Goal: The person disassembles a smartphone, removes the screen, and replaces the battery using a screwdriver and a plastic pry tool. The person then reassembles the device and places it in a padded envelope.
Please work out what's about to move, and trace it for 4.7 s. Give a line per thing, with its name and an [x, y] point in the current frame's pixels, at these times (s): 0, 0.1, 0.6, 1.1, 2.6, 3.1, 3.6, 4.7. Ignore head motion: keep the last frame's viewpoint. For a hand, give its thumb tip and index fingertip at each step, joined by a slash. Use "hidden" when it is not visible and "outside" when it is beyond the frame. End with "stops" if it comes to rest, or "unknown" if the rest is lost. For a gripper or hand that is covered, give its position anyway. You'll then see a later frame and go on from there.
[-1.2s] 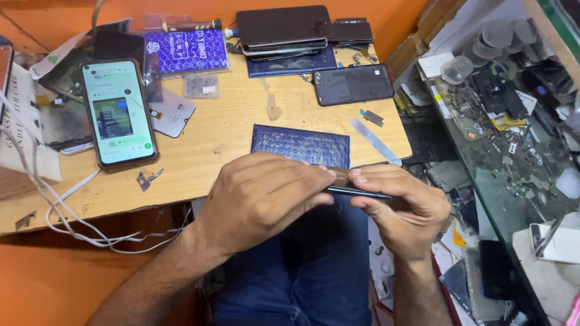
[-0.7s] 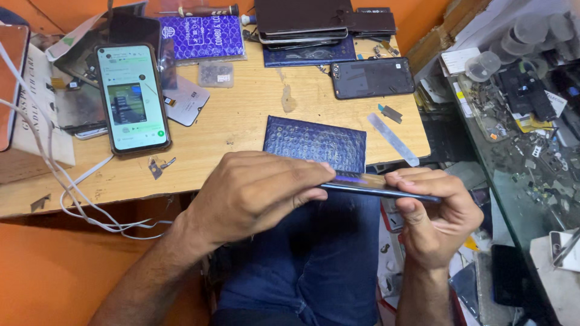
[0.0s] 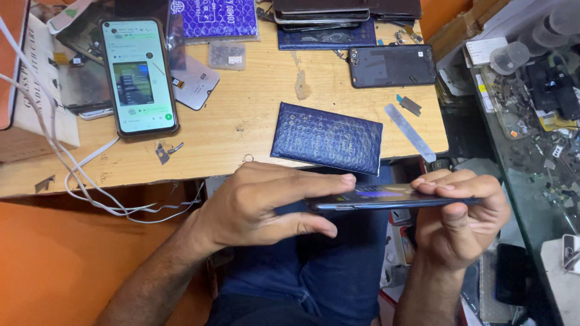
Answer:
black smartphone with printed screen film: [394, 198] [397, 202] [376, 198] [331, 213] [308, 200] [306, 204] [298, 199] [351, 278]
left hand: [326, 238]/[343, 190] [330, 225]/[351, 191] [346, 247]/[366, 229] [326, 228]/[324, 202] [322, 221]/[323, 204] [321, 224]/[323, 206] [311, 225]/[312, 207] [348, 299]/[342, 271]
right hand: [454, 208]/[446, 196] [460, 206]/[450, 193] [390, 202]/[399, 169] [340, 234]/[360, 203] [371, 244]/[369, 231] [365, 247]/[367, 232] [360, 246]/[363, 234] [364, 293]/[363, 267]

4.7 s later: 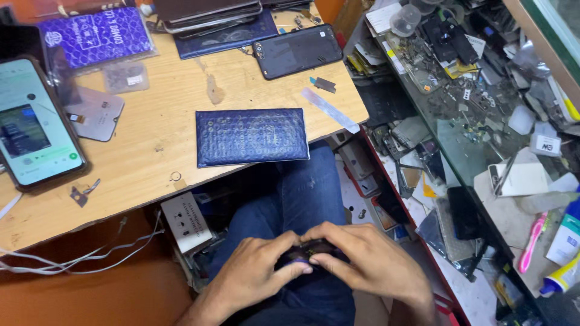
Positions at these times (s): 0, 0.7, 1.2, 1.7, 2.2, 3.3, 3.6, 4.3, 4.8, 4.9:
black smartphone with printed screen film: [306, 253] [262, 209] [314, 213] [288, 182] [281, 173] [279, 170] [278, 172] stops
metal tweezers: [504, 174] [504, 174] [504, 178] [417, 187] [364, 169] [366, 174] [366, 170] [370, 164] [371, 159] [371, 158]
left hand: [309, 273]/[299, 249] [264, 206]/[259, 176] [314, 206]/[313, 162] [281, 177]/[284, 135] [279, 173]/[274, 137] [283, 174]/[275, 141] [282, 176]/[272, 141] [281, 175]/[269, 141] stops
right hand: [317, 263]/[313, 239] [498, 224]/[500, 220] [492, 186]/[508, 186] [417, 211]/[413, 198] [335, 174]/[366, 173] [325, 169]/[360, 171] [324, 167]/[358, 168] [321, 164]/[352, 164] [319, 162]/[350, 156] [319, 161]/[351, 156]

